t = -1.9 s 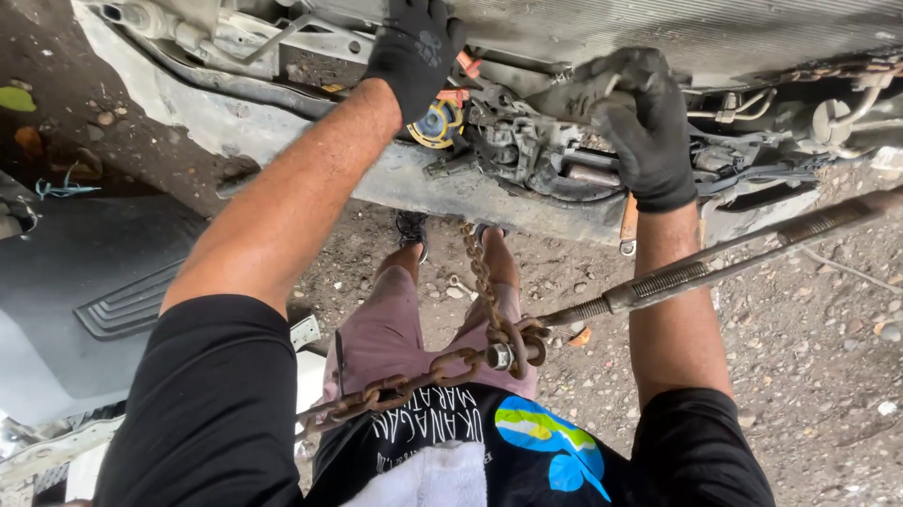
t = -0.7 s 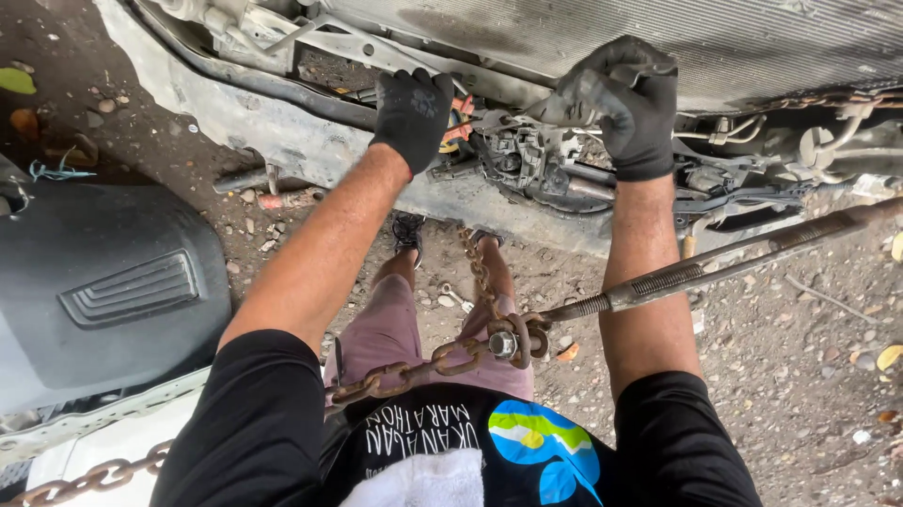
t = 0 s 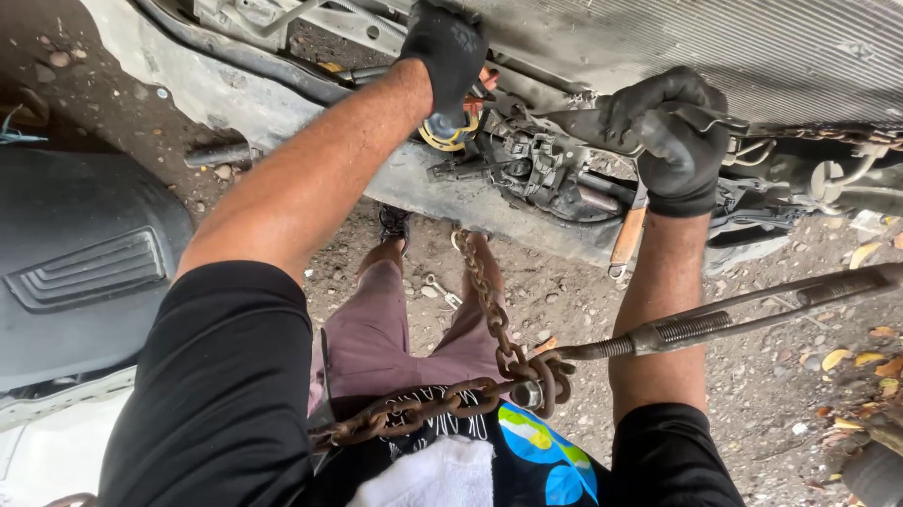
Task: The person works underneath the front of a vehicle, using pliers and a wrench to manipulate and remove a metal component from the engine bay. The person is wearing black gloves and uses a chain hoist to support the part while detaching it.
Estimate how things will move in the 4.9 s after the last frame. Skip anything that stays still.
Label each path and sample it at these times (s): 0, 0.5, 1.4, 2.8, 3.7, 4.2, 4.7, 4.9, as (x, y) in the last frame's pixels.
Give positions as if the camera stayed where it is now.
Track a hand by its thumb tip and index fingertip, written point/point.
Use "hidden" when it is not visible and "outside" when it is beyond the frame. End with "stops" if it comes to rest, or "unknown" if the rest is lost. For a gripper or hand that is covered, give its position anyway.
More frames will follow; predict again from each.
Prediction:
orange-handled pliers: (480, 92) (476, 92) (487, 112) (467, 78) (487, 86) (480, 93) stops
grey metal latch bracket: (593, 124) (591, 125) (601, 120) (598, 111) (596, 114) (603, 98) (592, 78) (583, 93)
left hand: (448, 106)/(458, 57) (456, 130)/(454, 55) (470, 151)/(476, 74) (440, 81)/(440, 55) (461, 80)/(462, 53) (464, 91)/(458, 55) (465, 107)/(456, 87) (452, 98)/(453, 74)
right hand: (646, 118)/(639, 107) (646, 121)/(638, 104) (661, 106)/(651, 93) (656, 103)/(649, 91) (655, 93)/(646, 89) (641, 63)/(653, 58) (639, 35)/(642, 38) (635, 59)/(638, 56)

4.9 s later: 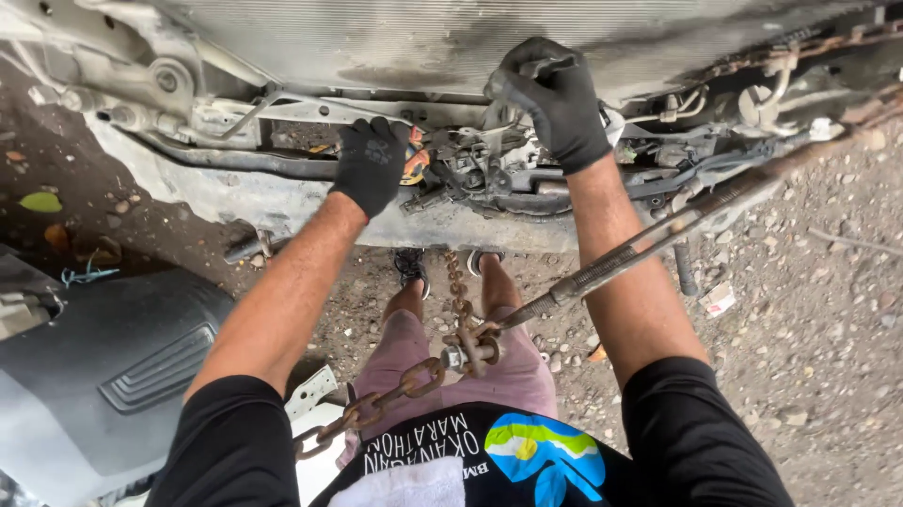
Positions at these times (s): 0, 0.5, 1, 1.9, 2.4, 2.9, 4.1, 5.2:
orange-handled pliers: (416, 149) (409, 144) (408, 148) (371, 196) (431, 230) (432, 187) (444, 157) (397, 139)
grey metal latch bracket: (502, 113) (537, 107) (522, 100) (521, 79) stops
left hand: (396, 158)/(389, 139) (383, 158)/(391, 112) (383, 161)/(384, 137) (363, 220)/(350, 193) (430, 262)/(411, 230) (396, 188)/(395, 177) (414, 154)/(424, 117) (418, 228)/(414, 94)
right hand: (500, 76)/(504, 72) (508, 118)/(505, 102) (482, 82)/(506, 81) (592, 137)/(566, 123) (431, 230)/(421, 244) (429, 203)/(418, 197) (446, 169)/(420, 144) (415, 148)/(392, 124)

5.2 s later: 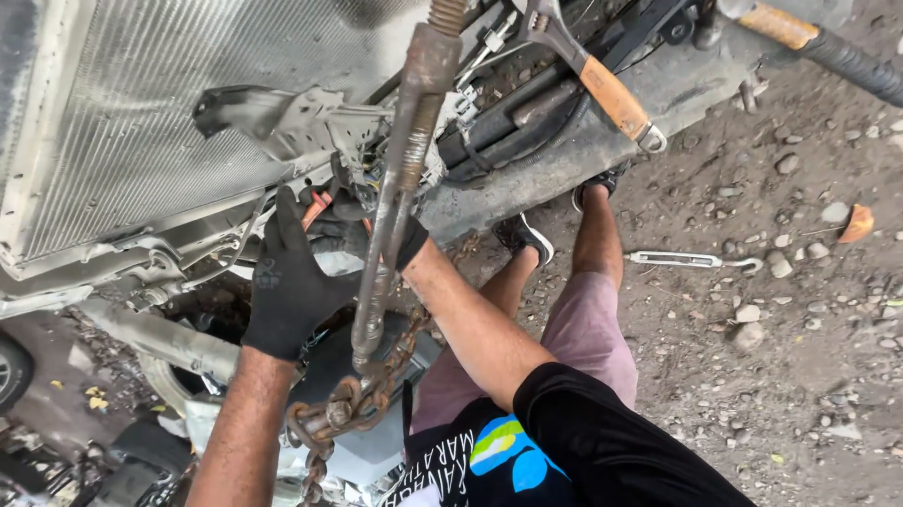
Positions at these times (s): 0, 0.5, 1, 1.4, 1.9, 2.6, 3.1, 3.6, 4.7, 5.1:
orange-handled pliers: (336, 206) (348, 230) (372, 215) (369, 214) (371, 212) (379, 208) (385, 189) (365, 215) (331, 196) (337, 213)
grey metal latch bracket: (265, 115) (265, 115) (265, 115) (265, 115) (265, 115) (265, 115) (265, 115) (265, 115) (325, 118) (316, 121)
left hand: (373, 278)/(278, 189) (371, 272)/(278, 212) (388, 286)/(310, 217) (403, 286)/(331, 218) (384, 281)/(333, 212) (365, 217)/(345, 206) (367, 201)/(359, 202) (312, 207)/(236, 145) (323, 79)/(332, 74) (287, 85)/(298, 95)
right hand: (354, 202)/(327, 196) (353, 217)/(336, 204) (377, 223)/(350, 191) (383, 223)/(347, 191) (387, 217)/(363, 194) (389, 221)/(360, 195) (384, 211)/(361, 185) (367, 218)/(348, 199) (339, 199)/(313, 189) (335, 214)/(321, 190)

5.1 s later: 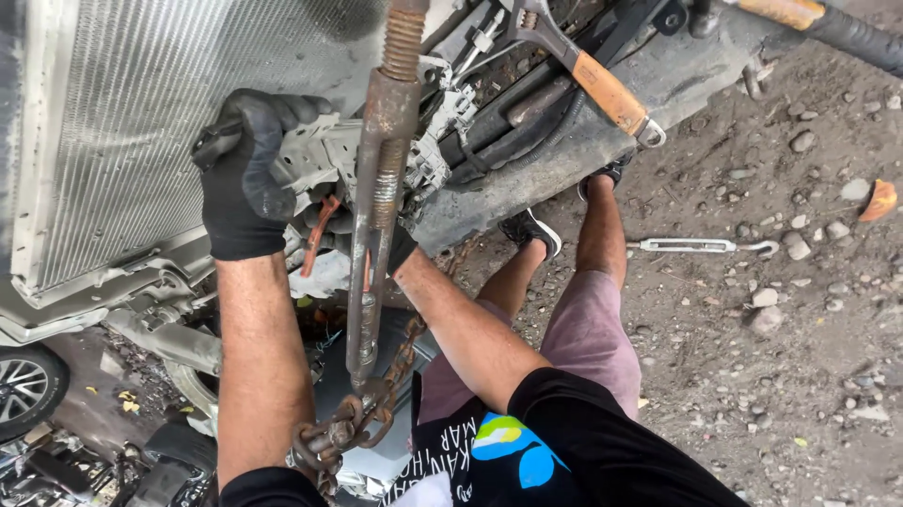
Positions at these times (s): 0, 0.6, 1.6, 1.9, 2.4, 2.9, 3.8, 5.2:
orange-handled pliers: (339, 221) (366, 230) (330, 207) (339, 236) (494, 120) outside (530, 81) (472, 69)
grey metal latch bracket: (299, 149) (301, 157) (289, 148) (292, 151) (333, 117) (316, 117) (328, 104) (324, 122)
left hand: (267, 121)/(282, 126) (281, 118)/(295, 130) (256, 107)/(268, 113) (263, 108)/(271, 110) (316, 91)/(318, 99) (311, 103)/(320, 107) (328, 84)/(328, 87) (326, 105)/(336, 102)
right hand: (336, 223)/(323, 200) (345, 236)/(332, 214) (358, 233)/(338, 215) (367, 240)/(345, 225) (505, 131)/(486, 75) (467, 58)/(451, 25) (473, 121)/(474, 77) (474, 78)/(481, 53)

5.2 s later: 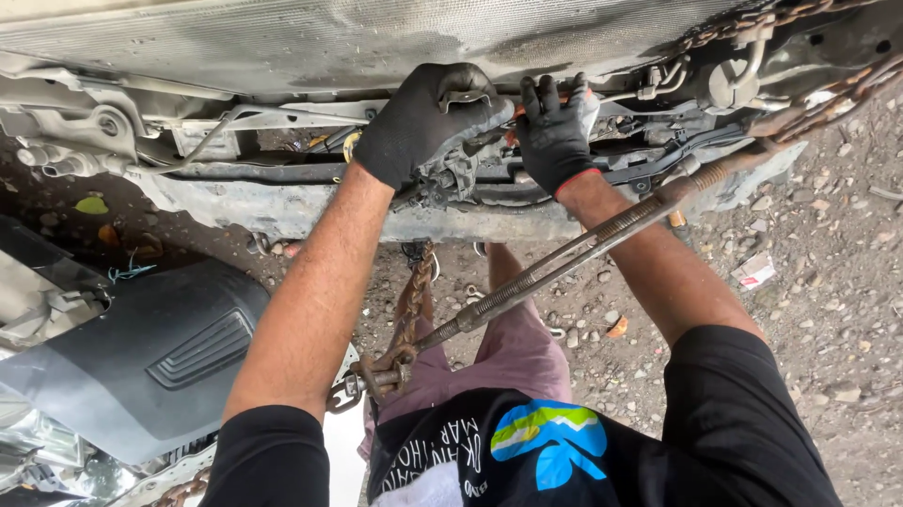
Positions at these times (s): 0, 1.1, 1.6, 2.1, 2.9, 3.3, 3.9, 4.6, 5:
orange-handled pliers: (519, 124) (506, 132) (550, 134) (545, 111) (537, 134) (556, 113) (562, 103) (553, 117) (554, 113)
grey metal latch bracket: (466, 110) (466, 101) (477, 114) (485, 124) (497, 122) (497, 111) (483, 97) (480, 106) (473, 107)
left hand: (506, 110)/(492, 105) (515, 100)/(497, 101) (513, 101)/(504, 91) (523, 94)/(511, 99) (539, 123)/(511, 102) (533, 135)/(522, 108) (522, 96)/(518, 88) (519, 112)/(506, 110) (510, 106)/(500, 102)
right hand: (521, 132)/(529, 117) (513, 149)/(516, 135) (559, 170)/(553, 127) (562, 132)/(554, 113) (552, 172)/(565, 149) (566, 145)/(566, 112) (562, 133)/(582, 96) (550, 147)/(559, 113) (555, 145)/(563, 110)

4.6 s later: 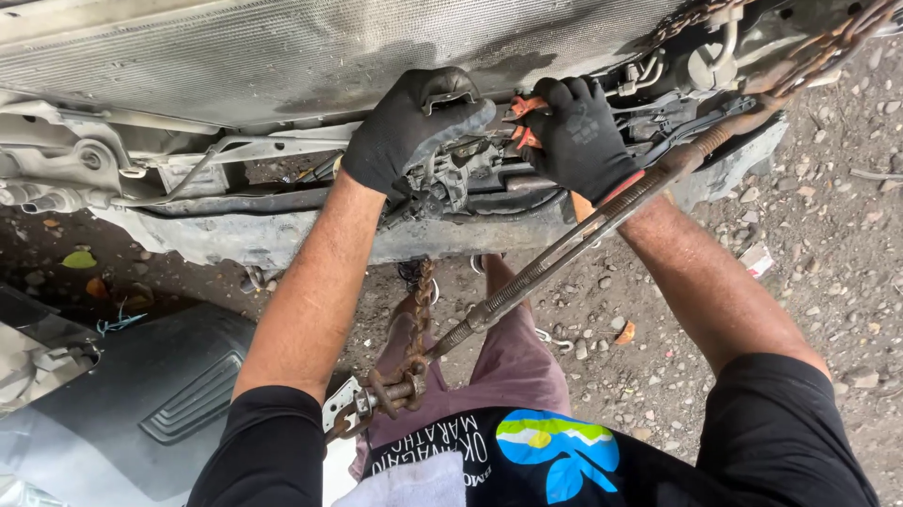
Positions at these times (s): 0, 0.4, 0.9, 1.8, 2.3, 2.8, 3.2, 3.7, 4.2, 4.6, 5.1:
orange-handled pliers: (522, 121) (523, 117) (526, 122) (527, 121) (502, 239) (501, 225) (532, 206) (538, 192) (544, 140) (522, 125) (505, 106)
grey metal latch bracket: (449, 113) (442, 115) (448, 114) (449, 108) (439, 133) (426, 127) (425, 111) (437, 119) stops
left hand: (485, 113)/(473, 114) (477, 110)/(468, 109) (485, 108)/(474, 105) (464, 105)/(457, 91) (395, 153)/(408, 146) (424, 162)/(400, 106) (437, 139)/(415, 79) (455, 150)/(426, 90) (446, 146)/(428, 90) (446, 144)/(421, 81) (456, 151)/(421, 80)
right hand: (523, 150)/(528, 117) (527, 147)/(531, 113) (537, 142)/(541, 85) (533, 140)/(543, 98) (500, 247)/(488, 246) (488, 242)/(488, 240) (531, 237)/(526, 218) (546, 221)/(534, 193) (565, 160)/(546, 141) (540, 137)/(521, 118) (536, 105)/(515, 95)

